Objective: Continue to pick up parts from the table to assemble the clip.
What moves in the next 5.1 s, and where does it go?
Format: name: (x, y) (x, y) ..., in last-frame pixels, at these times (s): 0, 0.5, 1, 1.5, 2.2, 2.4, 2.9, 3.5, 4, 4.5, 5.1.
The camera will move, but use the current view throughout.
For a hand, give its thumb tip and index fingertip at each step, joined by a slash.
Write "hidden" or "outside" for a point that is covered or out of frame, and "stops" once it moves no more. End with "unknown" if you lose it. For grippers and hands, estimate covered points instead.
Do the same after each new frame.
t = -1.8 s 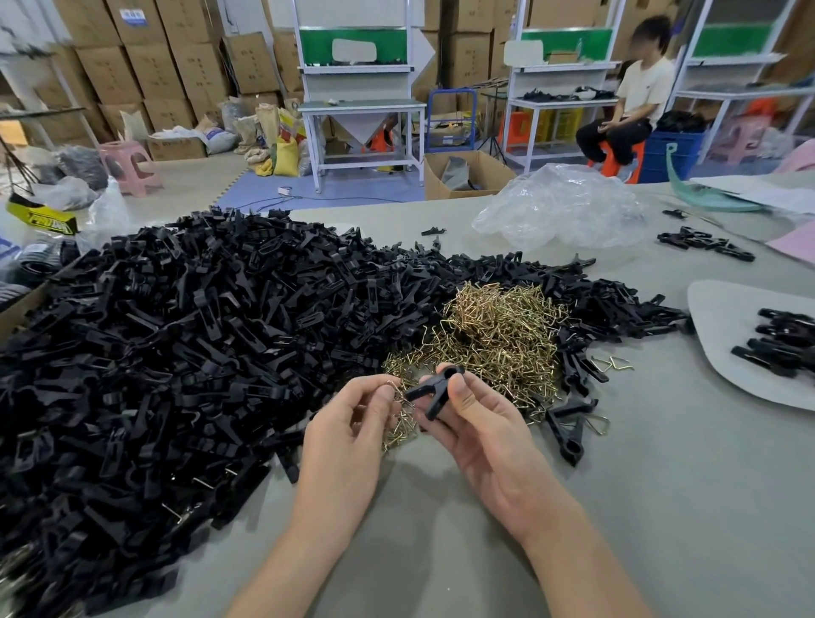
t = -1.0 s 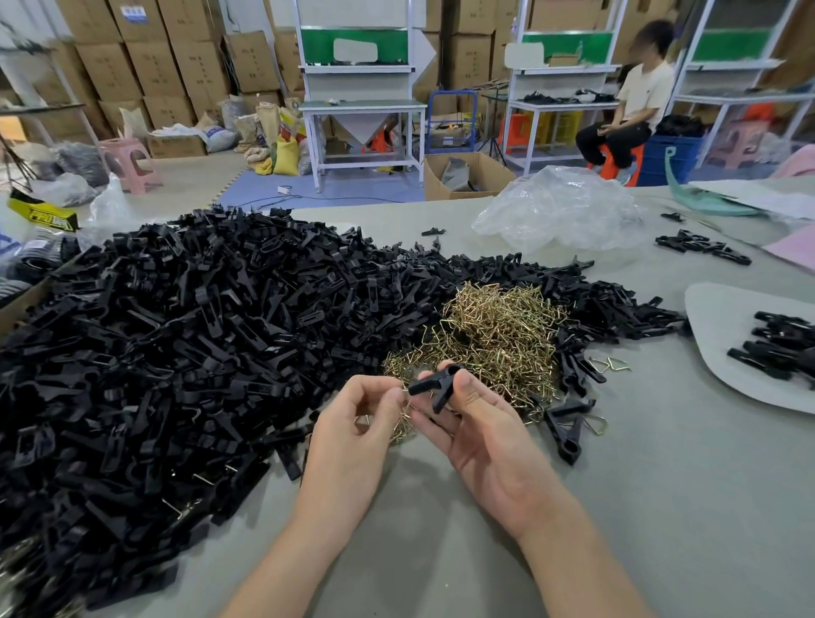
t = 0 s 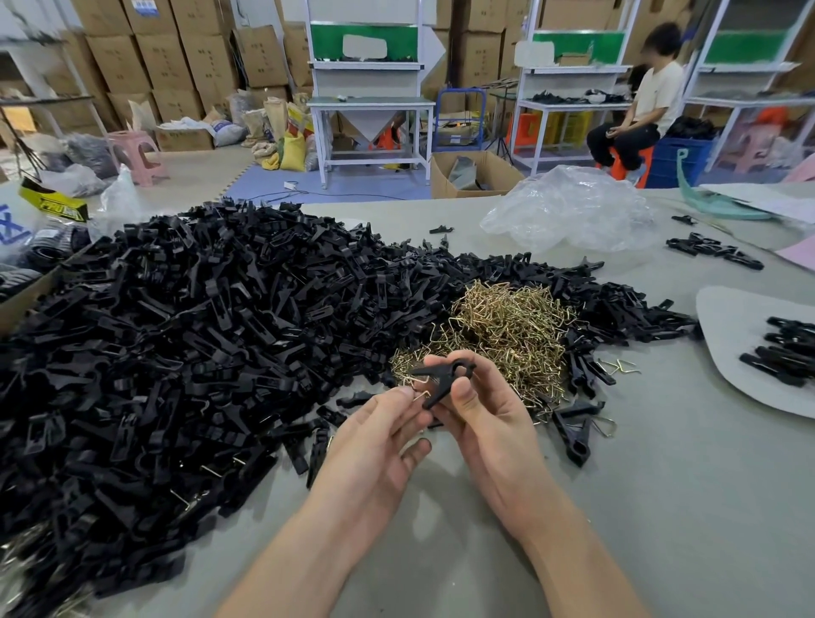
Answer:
black plastic clip: (442, 377) (437, 380) (436, 379) (433, 381) (403, 403) (398, 404) hidden hidden (432, 383) (426, 397) (577, 401)
left hand: (416, 390)/(423, 392) (419, 393)/(429, 389) (412, 388)/(426, 385) (415, 388)/(430, 379) (433, 396)/(430, 430) (432, 399)/(435, 434) (433, 412)/(439, 437) (433, 407)/(440, 433) (440, 403)/(417, 379) (426, 412)/(425, 408) (583, 418)/(580, 409)
right hand: (454, 365)/(441, 353) (444, 372)/(436, 356) (444, 390)/(436, 366) (440, 393)/(434, 368) (417, 418)/(400, 390) (408, 416)/(392, 383) (398, 431)/(386, 399) (394, 432)/(384, 397) (435, 390)/(423, 377) (429, 400)/(423, 374) (588, 402)/(581, 350)

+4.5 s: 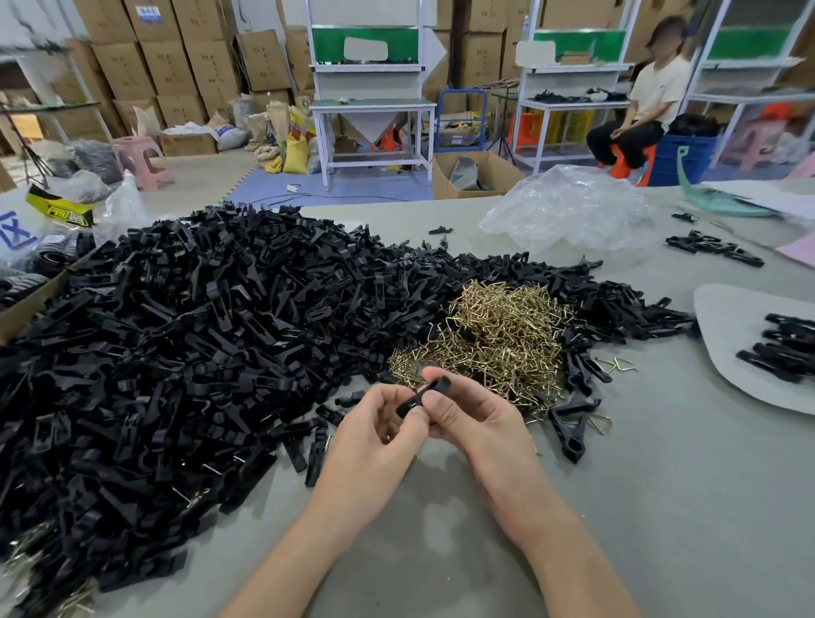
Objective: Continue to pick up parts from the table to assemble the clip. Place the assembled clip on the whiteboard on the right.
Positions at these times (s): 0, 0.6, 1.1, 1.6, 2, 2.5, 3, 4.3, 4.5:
black plastic clip: (424, 395) (572, 398) (784, 357) outside outside hidden hidden hidden hidden
black plastic clip half: hidden hidden hidden hidden hidden hidden (432, 416) (438, 392) (446, 384)
left hand: (423, 409)/(422, 406) (577, 415)/(574, 406) (798, 359)/(772, 334) (545, 387)/(536, 354) (414, 417)/(391, 376) (395, 393)/(398, 370) (394, 381)/(399, 360) (414, 390)/(430, 363) (417, 387)/(423, 360)
right hand: (426, 398)/(420, 372) (582, 399)/(576, 348) outside (618, 369)/(619, 329) (422, 405)/(426, 355) (437, 412)/(423, 390) (442, 387)/(424, 366) (440, 393)/(449, 351) (444, 386)/(445, 361)

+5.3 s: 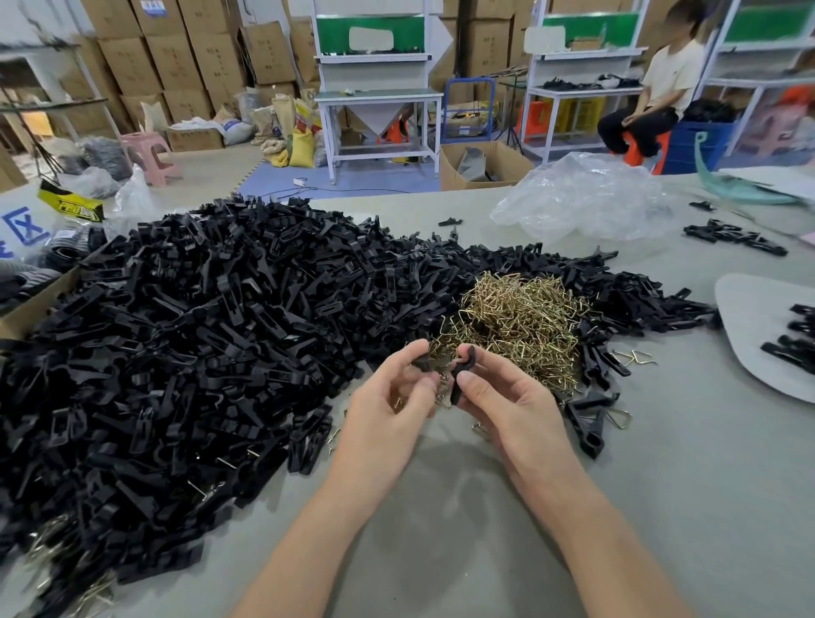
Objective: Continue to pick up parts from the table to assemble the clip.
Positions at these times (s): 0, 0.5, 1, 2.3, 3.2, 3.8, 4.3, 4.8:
black plastic clip half: (462, 375) (454, 378) (456, 382) (455, 389) (486, 369) (479, 369) (456, 380) (452, 380)
black plastic clip half: (430, 364) (438, 366) (444, 373) (449, 378) (481, 357) (472, 357) (452, 365) (450, 367)
brass wire spring: hidden hidden hidden hidden hidden (412, 360) (436, 379) (430, 373)
left hand: (427, 377)/(435, 347) (429, 380)/(431, 342) (440, 383)/(442, 369) (435, 383)/(451, 371) (404, 382)/(409, 385) (406, 368)/(409, 366) (436, 381)/(448, 369) (432, 376)/(441, 378)
right hand: (455, 375)/(456, 343) (453, 382)/(448, 347) (454, 381)/(451, 346) (454, 383)/(441, 355) (493, 360)/(482, 350) (483, 363)/(470, 351) (454, 381)/(451, 356) (448, 390)/(454, 362)

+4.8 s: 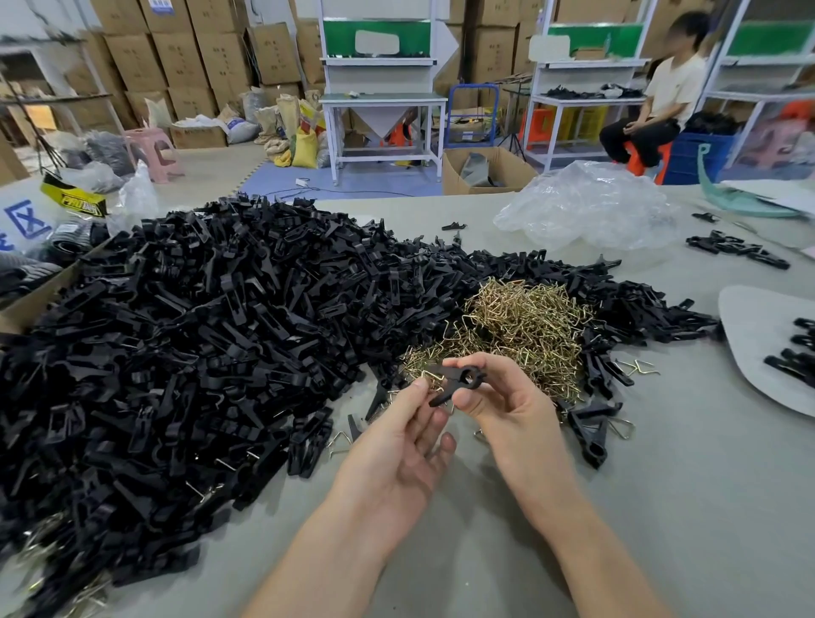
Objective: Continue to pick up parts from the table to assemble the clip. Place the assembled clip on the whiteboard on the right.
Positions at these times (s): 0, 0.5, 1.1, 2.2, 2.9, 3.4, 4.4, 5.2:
black plastic clip half: (455, 386) (448, 392) hidden hidden hidden (460, 377) (655, 351) hidden
black plastic clip half: (453, 373) (446, 378) (422, 387) hidden hidden (449, 371) (653, 339) hidden
left hand: (435, 382)/(443, 384) (428, 385)/(432, 386) (453, 377)/(474, 400) (456, 384)/(481, 430) (452, 385)/(444, 415) (469, 397)/(443, 363) (676, 358)/(642, 331) (648, 370)/(637, 334)
right hand: (450, 397)/(457, 368) (444, 403)/(451, 372) (437, 410)/(430, 383) (421, 417)/(411, 393) (421, 430)/(420, 415) (454, 388)/(446, 353) (659, 344)/(638, 332) (694, 358)/(698, 325)

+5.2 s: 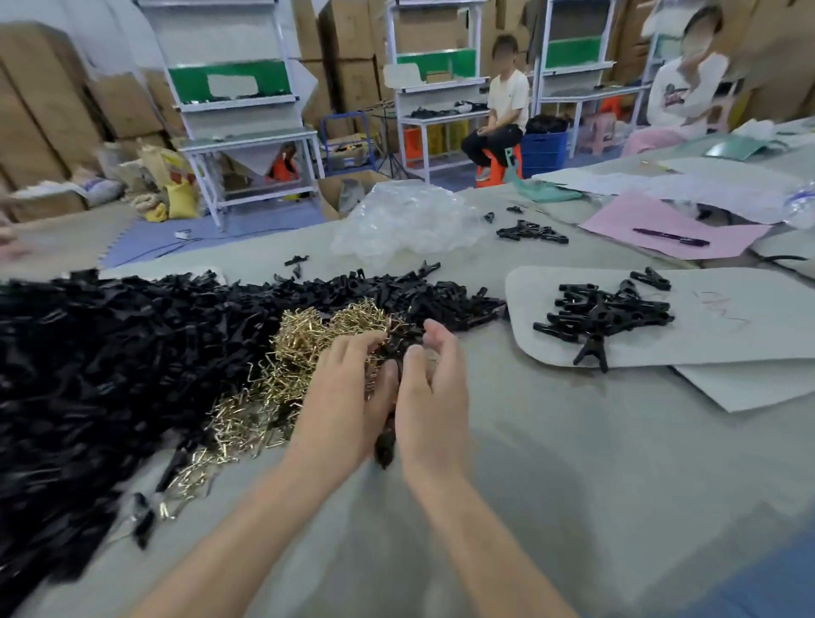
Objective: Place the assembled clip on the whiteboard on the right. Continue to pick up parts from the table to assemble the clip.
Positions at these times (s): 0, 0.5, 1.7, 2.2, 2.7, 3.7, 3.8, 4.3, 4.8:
black plastic clip half: hidden hidden (155, 487) (160, 441) (170, 447) (171, 461) (170, 460) (170, 458) (171, 454)
left hand: (393, 366)/(386, 334) (176, 486)/(153, 462) (130, 443)/(170, 451) (159, 454)/(168, 423) (167, 453)/(170, 437) (163, 449)/(158, 432) (161, 448)/(157, 431) (165, 450)/(169, 429) (167, 452)/(170, 430)
right hand: (418, 346)/(423, 315) (240, 436)/(226, 404) (197, 432)/(188, 425) (199, 455)/(189, 421) (204, 452)/(201, 416) (194, 456)/(187, 413) (192, 459)/(185, 416) stops

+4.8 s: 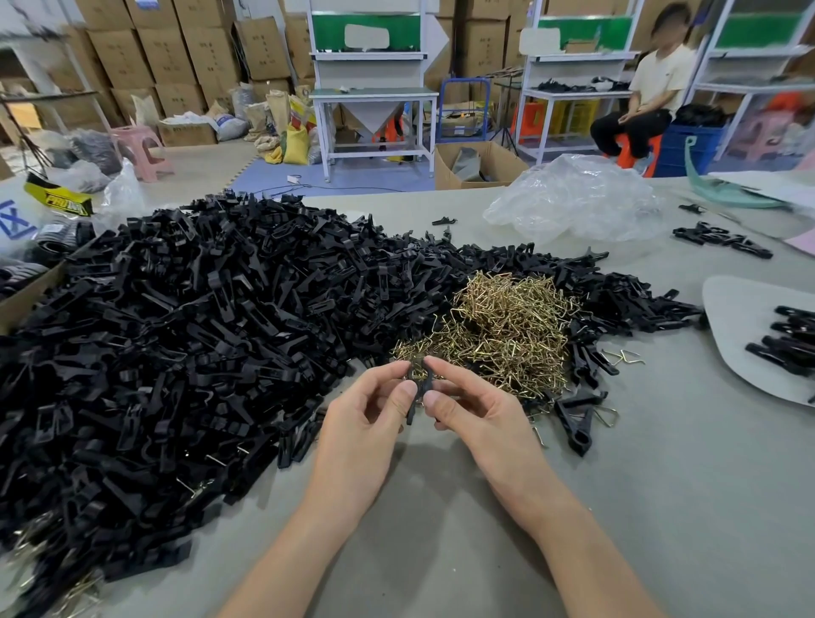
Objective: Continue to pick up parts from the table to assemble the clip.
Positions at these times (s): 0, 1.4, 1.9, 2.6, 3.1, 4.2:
black plastic clip half: (427, 384) (453, 387) (450, 386) (443, 391) (439, 394) (448, 390)
black plastic clip half: (413, 387) (447, 374) (442, 373) (436, 376) stops
brass wire spring: hidden hidden (390, 406) (416, 405) (420, 405) (430, 402)
left hand: (409, 385)/(414, 366) (392, 400)/(389, 389) (375, 373)/(394, 361) (412, 400)/(412, 388) (423, 418)/(434, 404) (425, 403)/(419, 365)
right hand: (424, 400)/(424, 358) (457, 374)/(456, 357) (457, 372)/(450, 355) (453, 377)/(445, 358) (449, 378)/(443, 358) (458, 380)/(444, 359)

